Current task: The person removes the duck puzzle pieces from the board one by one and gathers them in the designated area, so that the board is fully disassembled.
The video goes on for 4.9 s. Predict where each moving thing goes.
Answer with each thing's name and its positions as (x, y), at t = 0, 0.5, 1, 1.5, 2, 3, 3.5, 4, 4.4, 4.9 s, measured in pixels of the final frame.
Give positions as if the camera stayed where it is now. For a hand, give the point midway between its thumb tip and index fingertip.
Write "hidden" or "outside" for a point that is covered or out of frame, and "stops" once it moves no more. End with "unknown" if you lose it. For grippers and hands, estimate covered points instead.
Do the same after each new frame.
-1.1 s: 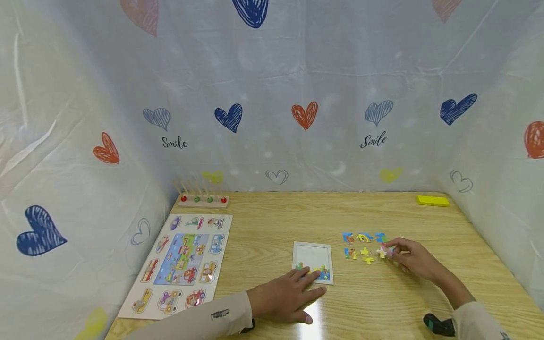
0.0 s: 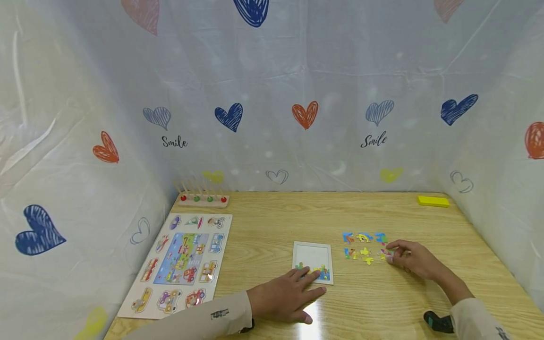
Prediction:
right hand: (385, 254) (385, 255) (385, 254) (377, 247) (361, 248) (313, 259) (302, 265) (302, 267) (302, 268) (298, 269)

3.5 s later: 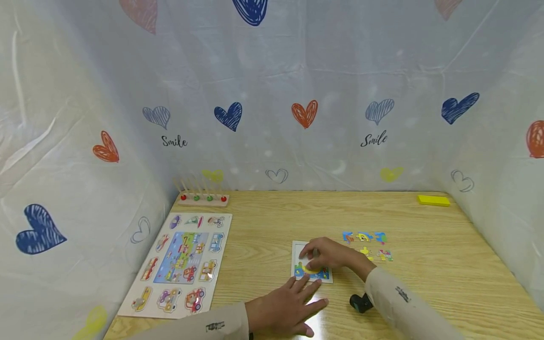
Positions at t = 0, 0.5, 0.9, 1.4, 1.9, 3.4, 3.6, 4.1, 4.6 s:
green and blue corner puzzle piece: (299, 269) (299, 269) (299, 270) (300, 269) (300, 268) (303, 260) (309, 255) (324, 250) (343, 255)
right hand: (302, 264) (301, 267) (302, 267) (297, 268) (299, 268) (302, 261) (306, 256) (322, 253) (337, 254)

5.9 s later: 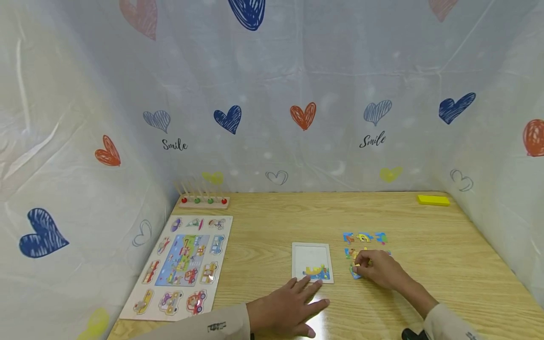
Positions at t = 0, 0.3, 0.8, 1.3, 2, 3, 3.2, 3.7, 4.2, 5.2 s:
left hand: (321, 319) (321, 320) (321, 319) (322, 316) (328, 322) (332, 324) stops
right hand: (353, 270) (353, 272) (356, 276) (354, 276) (349, 263) (316, 266) (315, 270) stops

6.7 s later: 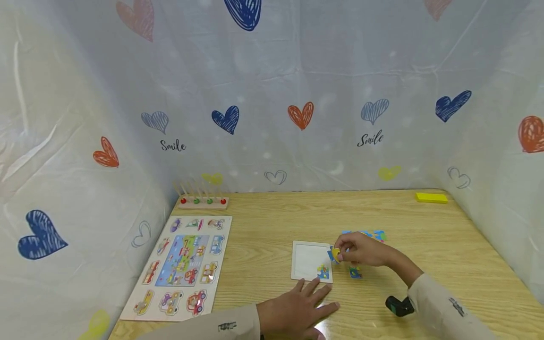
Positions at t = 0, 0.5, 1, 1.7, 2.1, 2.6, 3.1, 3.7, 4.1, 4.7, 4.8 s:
yellow and blue edge puzzle piece: (335, 254) (357, 259) (370, 270) (373, 272) stops
right hand: (335, 257) (355, 259) (370, 267) (374, 273) (374, 274) (373, 271) (364, 266) (332, 265) (321, 269) (318, 274) (318, 274)

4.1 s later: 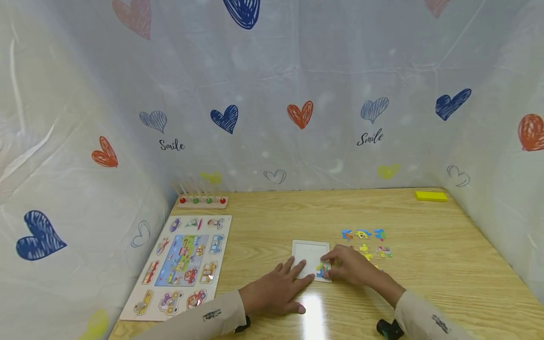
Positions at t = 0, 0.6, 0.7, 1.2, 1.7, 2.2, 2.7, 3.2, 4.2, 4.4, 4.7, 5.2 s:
blue and yellow corner puzzle piece: (322, 271) (323, 271) (322, 271) (323, 271) (322, 270) (322, 270) (322, 267) (329, 258) (365, 251) (373, 254) (384, 262) (393, 267)
right hand: (321, 268) (318, 273) (318, 273) (318, 274) (316, 274) (317, 274) (319, 268) (324, 255) (358, 248) (367, 253) (380, 260) (391, 267)

